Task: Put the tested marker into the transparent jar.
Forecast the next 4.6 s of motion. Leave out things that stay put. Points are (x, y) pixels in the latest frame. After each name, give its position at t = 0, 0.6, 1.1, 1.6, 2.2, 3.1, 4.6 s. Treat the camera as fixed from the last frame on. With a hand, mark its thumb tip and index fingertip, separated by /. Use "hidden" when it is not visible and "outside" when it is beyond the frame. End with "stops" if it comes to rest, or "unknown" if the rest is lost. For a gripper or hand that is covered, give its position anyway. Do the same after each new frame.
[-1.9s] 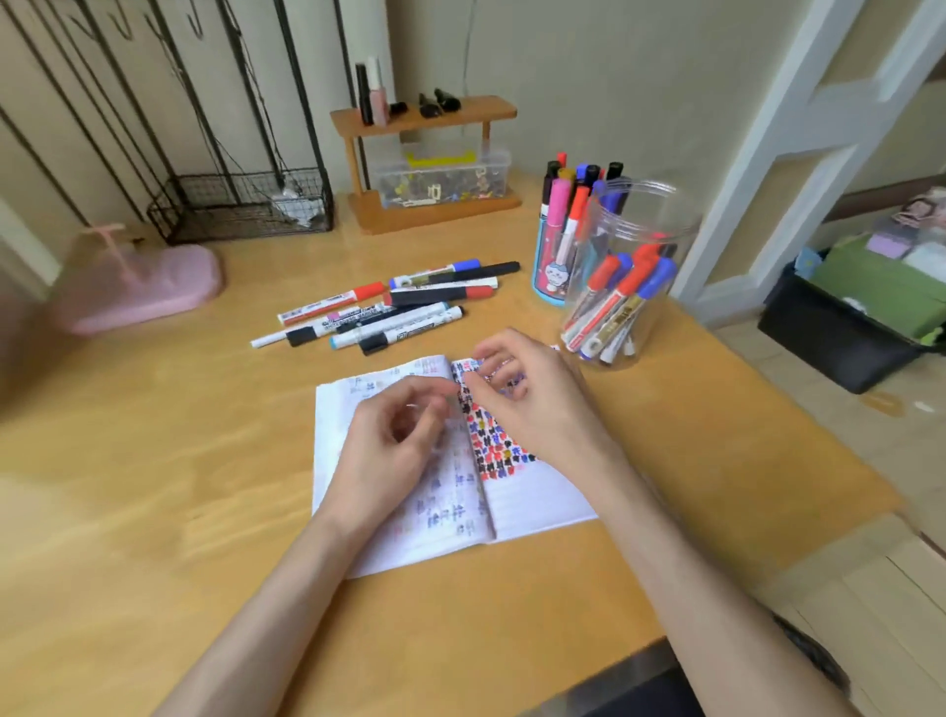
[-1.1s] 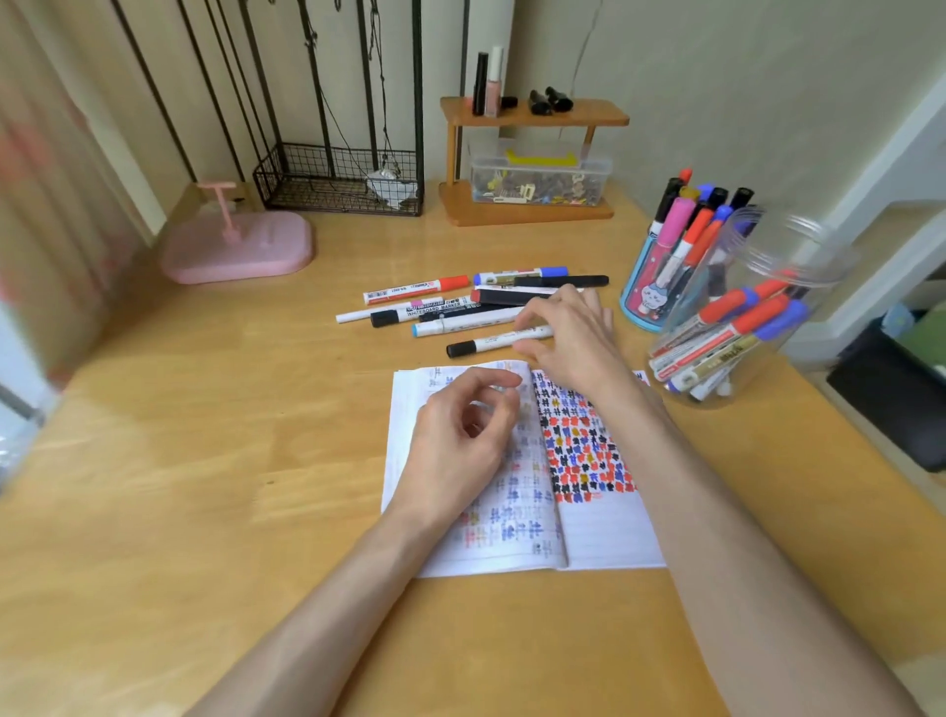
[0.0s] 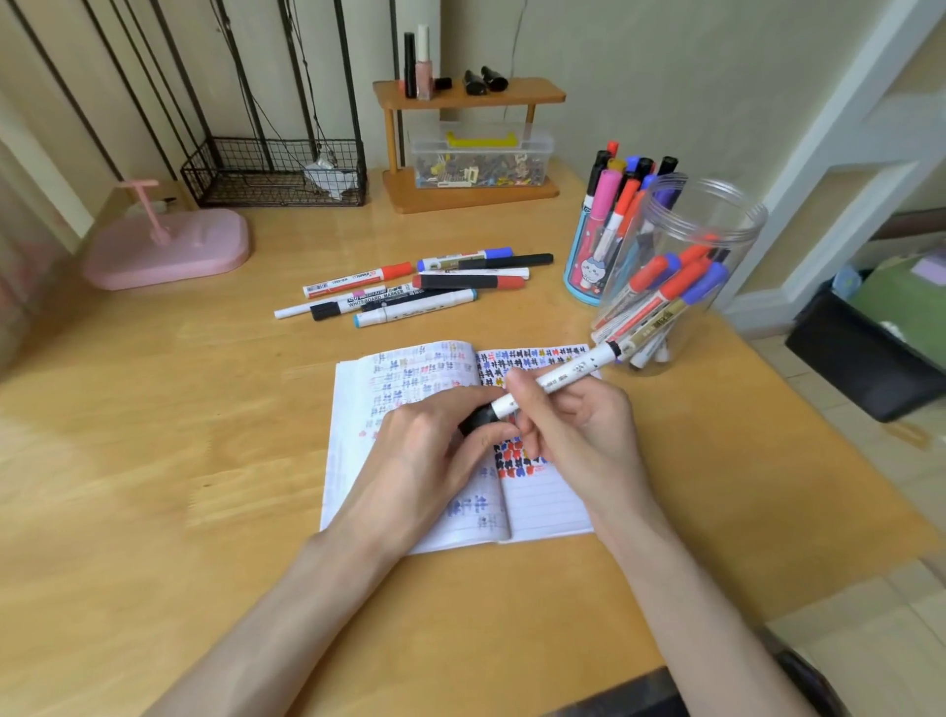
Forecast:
white marker with black cap: (544, 384) (575, 382) (677, 362) (620, 412) (615, 419) (641, 412) (585, 415)
left hand: (517, 424)/(514, 398) (509, 411)/(505, 441) (455, 390)/(458, 401) (504, 418)/(502, 406) (500, 417)/(495, 411) (512, 435)/(500, 413) (512, 434)/(509, 421)
right hand: (516, 370)/(522, 420) (548, 373)/(540, 393) (626, 344)/(619, 373) (571, 411)/(576, 433) (561, 424)/(573, 444) (587, 405)/(597, 414) (565, 413)/(556, 414)

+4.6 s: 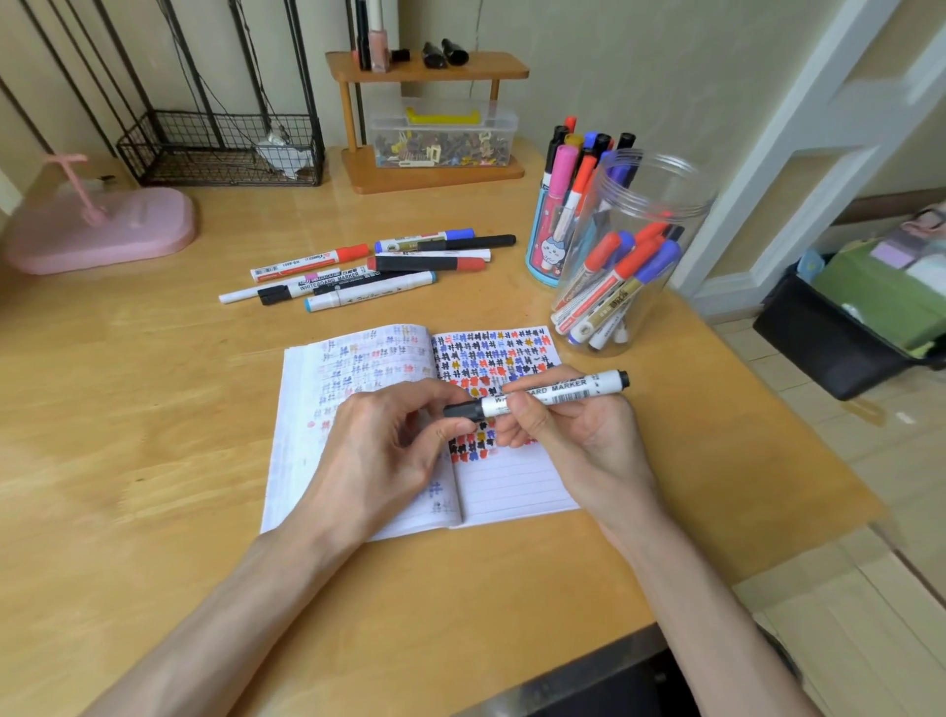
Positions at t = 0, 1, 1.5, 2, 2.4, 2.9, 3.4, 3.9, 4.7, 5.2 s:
white marker with black cap: (538, 396) outside outside hidden hidden hidden hidden hidden hidden hidden
dark gray marker with red cap: (426, 263) (426, 263) (426, 263) (426, 263) (426, 263) (426, 263) (420, 270) (428, 276) (437, 254) (514, 321)
left hand: (463, 417)/(461, 404) (691, 494)/(704, 481) (735, 505)/(757, 498) (519, 419)/(534, 414) (456, 376)/(470, 369) (418, 342)/(411, 334) (427, 345)/(417, 340) (427, 347)/(419, 341) (431, 346)/(408, 310) (472, 377)/(469, 367)
right hand: (515, 394)/(506, 395) outside outside (747, 440)/(745, 434) (499, 365)/(505, 354) (408, 285)/(411, 246) (418, 287)/(416, 256) (409, 291)/(412, 278) (429, 263)/(437, 255) (503, 324)/(508, 335)

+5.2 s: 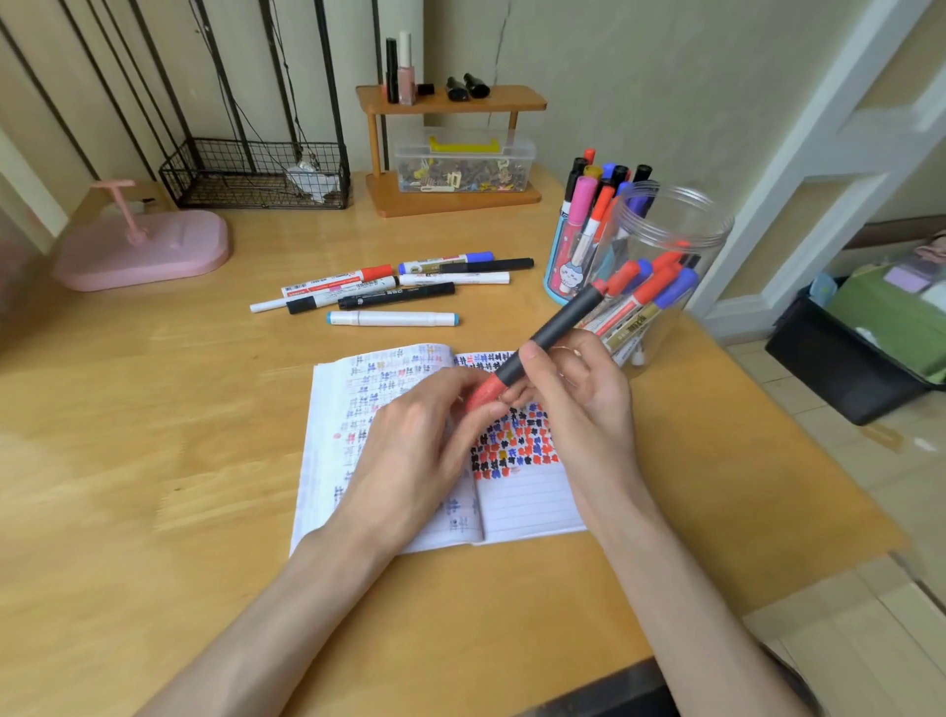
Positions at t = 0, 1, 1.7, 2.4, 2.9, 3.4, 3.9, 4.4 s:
dark gray marker with red cap: (538, 344) (631, 384) (582, 418) (580, 419) (622, 406) (576, 413) (576, 416) (524, 365)
left hand: (498, 398)/(494, 387) (490, 399)/(491, 402) (483, 396)/(479, 400) (487, 400)/(482, 403) (485, 418)/(489, 398) (508, 428)/(509, 409) (498, 423)/(505, 407) (492, 395)/(485, 408)
right hand: (527, 347)/(532, 357) (583, 381)/(581, 406) (531, 427)/(540, 447) (528, 433)/(534, 451) (571, 401)/(568, 413) (561, 405)/(551, 414) (554, 412)/(544, 420) (566, 394)/(582, 377)

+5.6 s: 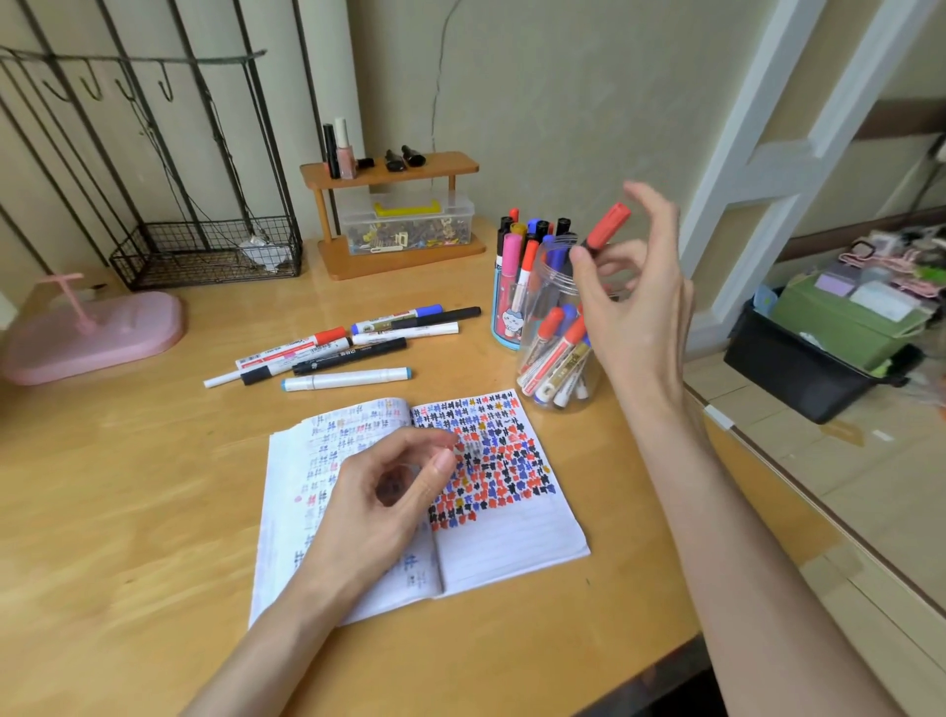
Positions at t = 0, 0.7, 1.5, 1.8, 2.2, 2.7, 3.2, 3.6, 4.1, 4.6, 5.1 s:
white marker with light blue ends: (347, 378) (347, 378) (348, 382) (373, 363) (471, 415) (489, 422) (496, 418) (500, 422) (502, 421) (591, 389) (559, 421)
left hand: (447, 449)/(459, 438) (431, 439)/(447, 439) (407, 422)/(406, 447) (403, 426)/(402, 426) (427, 451)/(427, 465) (439, 453)/(431, 477) (438, 451)/(431, 472) (439, 457)/(430, 483) (440, 448)/(440, 466) (378, 420)/(371, 459) (422, 446)/(419, 448)
right hand: (581, 246)/(625, 194) (525, 304)/(558, 249) (378, 381)/(380, 370) (416, 400)/(417, 393) (449, 419)/(447, 445) (468, 414)/(469, 453) (471, 411)/(470, 447) (476, 417)/(474, 453) (477, 412)/(471, 445) (566, 380)/(551, 403) (520, 427)/(513, 438)

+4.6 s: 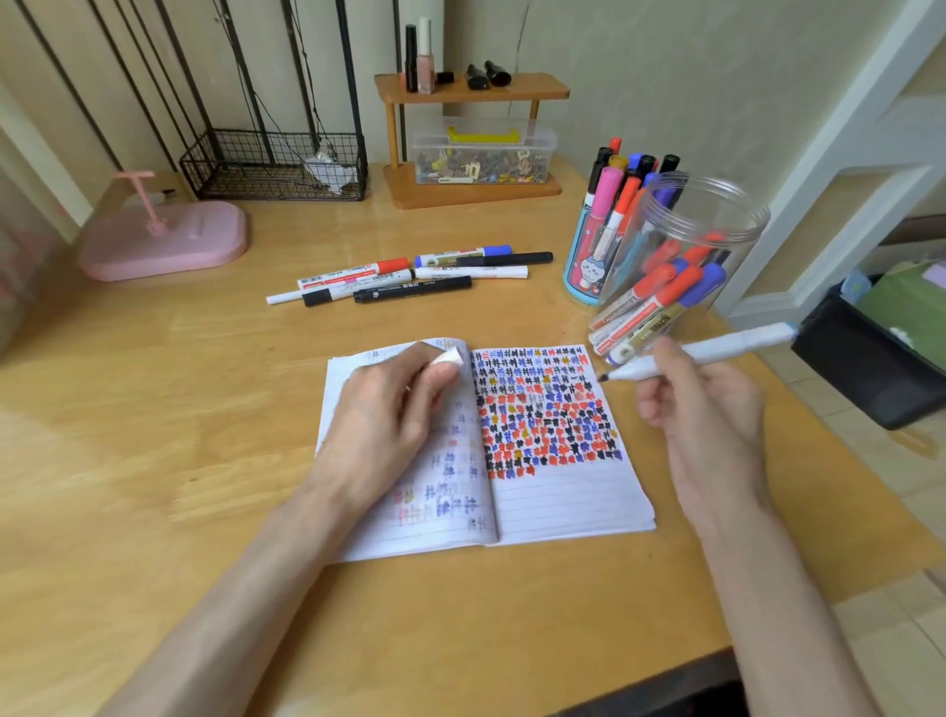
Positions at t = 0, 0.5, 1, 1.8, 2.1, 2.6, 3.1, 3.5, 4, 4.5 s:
white marker with light blue ends: (702, 350) (660, 383) (617, 417) (621, 422) (623, 420) (619, 416) (621, 415) (614, 425) (623, 430) (628, 426)
left hand: (447, 357)/(434, 397) (490, 390)/(484, 392) (494, 397)/(486, 402) (495, 401)/(489, 409) (496, 403)/(487, 409) (495, 404)/(484, 413) (495, 403)/(487, 409) (509, 412)/(501, 409) stops
right hand: (660, 339)/(641, 362) (602, 385)/(591, 395) (575, 418)/(579, 454) (569, 417)/(578, 440) (569, 418)/(575, 444) (569, 421)/(576, 430) (572, 424)/(581, 443) (557, 432)/(574, 448) (565, 439)/(579, 450) (572, 430)/(583, 441)

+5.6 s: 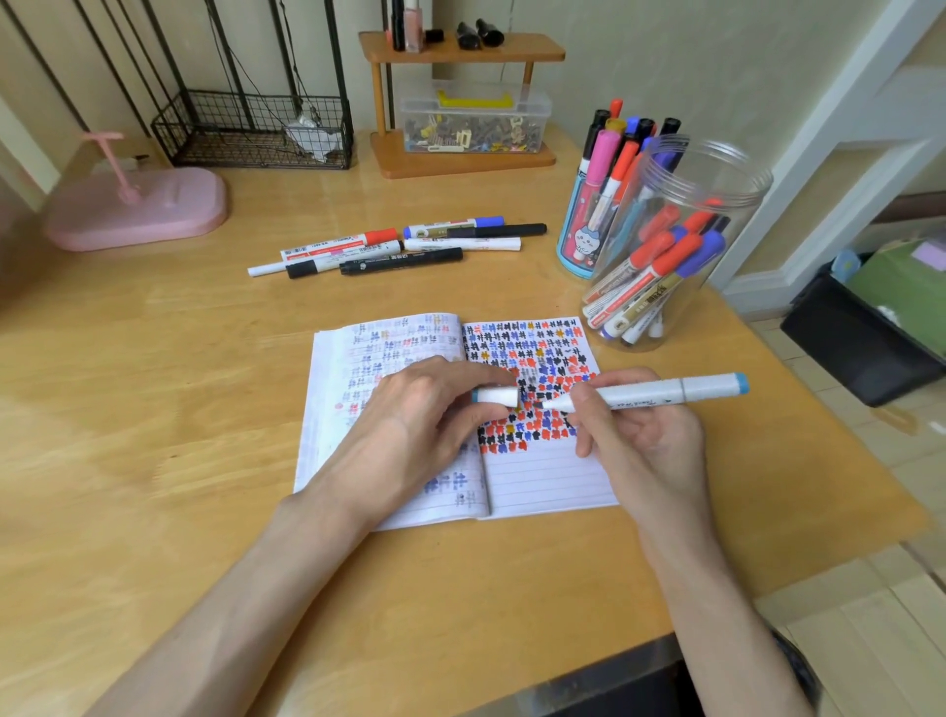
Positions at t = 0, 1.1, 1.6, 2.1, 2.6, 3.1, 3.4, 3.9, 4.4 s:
white marker with light blue ends: (645, 395) (590, 387) (565, 375) (511, 375) (528, 391) (545, 384) (652, 416) outside (915, 663)
left hand: (503, 405)/(509, 380) (527, 422)/(523, 414) (507, 401)/(508, 382) (443, 361)/(453, 350) (464, 379)/(474, 368) (480, 383)/(487, 365) (532, 419)/(547, 402) (737, 505)/(758, 502) (743, 509)/(781, 520)
right hand: (579, 392)/(582, 397) (604, 374)/(655, 341) (643, 354)/(644, 325) (577, 386)/(569, 390) (570, 401)/(559, 392) (580, 394)/(578, 382) (702, 427)/(694, 421) outside (941, 637)/(941, 649)

